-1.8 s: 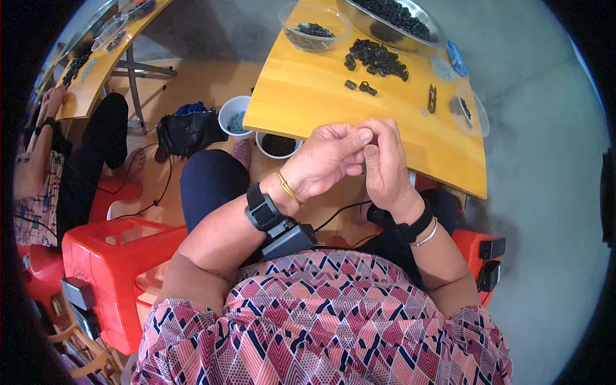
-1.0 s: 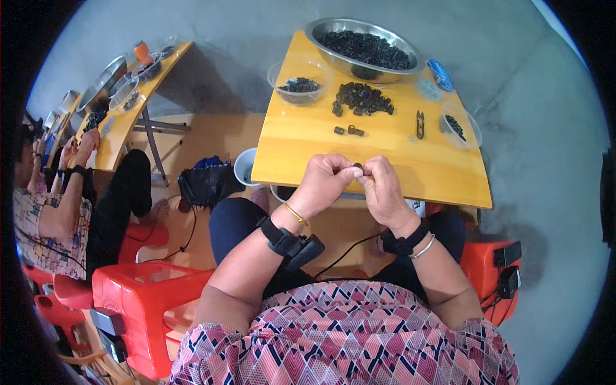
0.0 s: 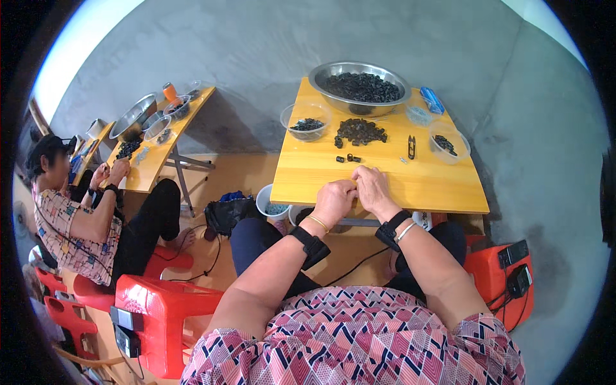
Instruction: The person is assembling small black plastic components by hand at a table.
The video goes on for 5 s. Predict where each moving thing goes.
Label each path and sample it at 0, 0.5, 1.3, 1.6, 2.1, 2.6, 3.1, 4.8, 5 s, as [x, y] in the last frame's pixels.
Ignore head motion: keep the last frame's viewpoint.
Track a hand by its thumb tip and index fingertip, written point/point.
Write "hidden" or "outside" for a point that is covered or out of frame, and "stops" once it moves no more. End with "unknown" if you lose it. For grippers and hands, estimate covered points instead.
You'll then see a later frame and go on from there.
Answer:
black plastic cord lock: hidden hidden hidden hidden hidden [337, 176] [355, 182] [364, 145] [363, 151]
left hand: [356, 192]/[353, 192] [355, 191]/[352, 193] [352, 193]/[350, 195] [350, 194]/[349, 195] [349, 193]/[348, 192] [336, 172]/[339, 180] [344, 178]/[350, 186] [341, 187]/[344, 185] [341, 186]/[345, 185]
right hand: [359, 179]/[356, 178] [359, 179]/[360, 180] [357, 178]/[359, 181] [357, 179]/[358, 182] [356, 180]/[357, 182] [363, 179]/[362, 171] [361, 184]/[360, 176] [373, 151]/[368, 144] [379, 145]/[375, 138]

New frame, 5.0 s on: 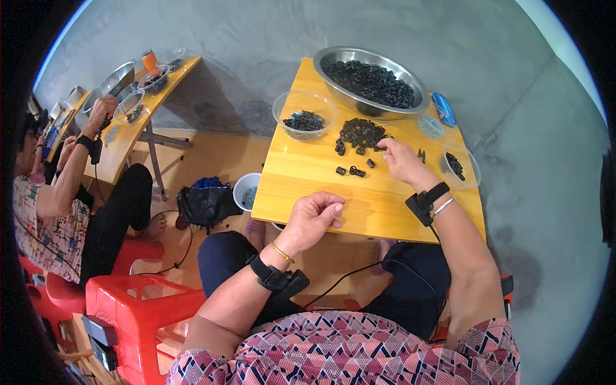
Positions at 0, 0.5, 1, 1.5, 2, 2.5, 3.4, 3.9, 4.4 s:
black plastic barrel housing: [341, 170] [341, 170] [341, 170] [341, 170] [341, 170] [338, 173] [333, 181] [340, 191] [336, 189]
small black plastic plunger: hidden hidden [384, 174] [386, 198] [391, 189] [395, 182] stops
left hand: [339, 206]/[343, 203] [340, 209]/[342, 206] [338, 206]/[342, 205] [329, 187]/[331, 184] [327, 179]/[329, 165] [331, 178]/[334, 168] [329, 178]/[331, 195] [340, 196]/[339, 194] [335, 190]/[335, 184]
right hand: [385, 156]/[381, 146] [378, 164]/[378, 160] [384, 181]/[382, 169] [388, 201]/[386, 196] [395, 195]/[392, 190] [413, 177]/[414, 172] [399, 180]/[400, 174] [390, 163]/[392, 159] [405, 176]/[403, 170]

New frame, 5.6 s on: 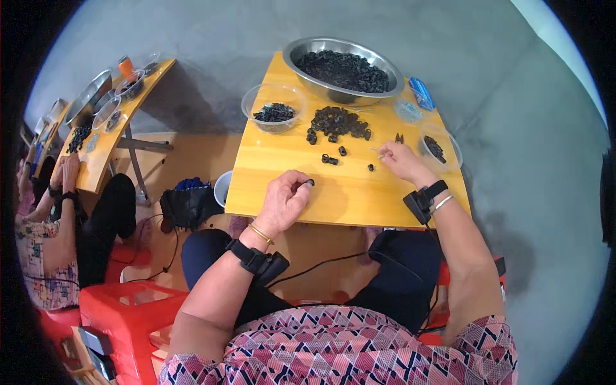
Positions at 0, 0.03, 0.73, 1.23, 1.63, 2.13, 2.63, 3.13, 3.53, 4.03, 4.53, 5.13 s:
black plastic barrel housing: [310, 183] [310, 183] [309, 181] [305, 173] [333, 188] [328, 191] [329, 191] [327, 196] [326, 198] [317, 194] stops
small black plastic plunger: [371, 167] [371, 167] [371, 167] [371, 167] [371, 167] [371, 167] [371, 167] [371, 167] [371, 167] [359, 171] [346, 176] [337, 192]
small metal spring: [373, 149] [373, 149] [373, 149] [361, 162] [352, 172] [342, 187] [336, 191] [323, 198] hidden hidden hidden hidden
left hand: [307, 187]/[308, 185] [307, 187]/[308, 185] [307, 186]/[310, 182] [306, 179]/[308, 176] [330, 193]/[336, 185] [324, 195]/[331, 185] [326, 197]/[330, 186] [325, 198]/[331, 190] [322, 201]/[329, 194] [314, 197]/[320, 190] [311, 191]/[320, 184] [315, 193]/[322, 185]
right hand: [384, 153]/[382, 147] [384, 155]/[382, 149] [397, 154]/[397, 150] [376, 152]/[374, 147] [358, 174]/[354, 170] [353, 185]/[346, 181] [350, 188]/[353, 183] [339, 198]/[339, 193] [341, 196]/[342, 193] [370, 167]/[372, 163] [348, 177]/[345, 170] [340, 196]/[341, 187]

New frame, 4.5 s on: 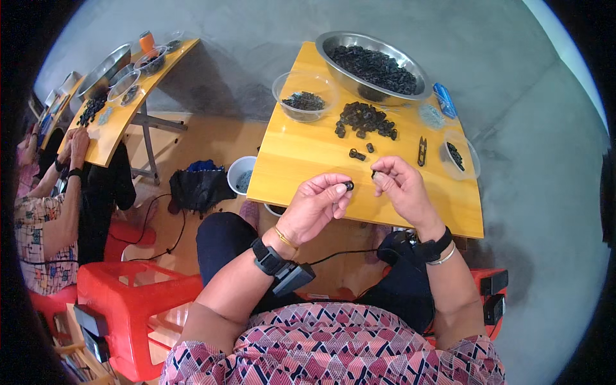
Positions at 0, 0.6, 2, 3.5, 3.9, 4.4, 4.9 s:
black plastic barrel housing: [347, 186] [350, 188] [354, 198] [349, 190] [351, 194] [461, 155] hidden
small black plastic plunger: [374, 174] [365, 190] [357, 205] [353, 194] [357, 196] [463, 158] hidden
left hand: [340, 186]/[349, 180] [343, 188]/[351, 181] [350, 194]/[356, 179] [340, 186]/[346, 194] [345, 192]/[349, 201] [343, 190]/[352, 188] [341, 185]/[346, 180]
right hand: [377, 176]/[374, 168] [368, 194]/[370, 185] [357, 211]/[348, 188] [369, 194]/[366, 180] [358, 201]/[360, 188] [462, 161]/[463, 154] [451, 159]/[454, 149]

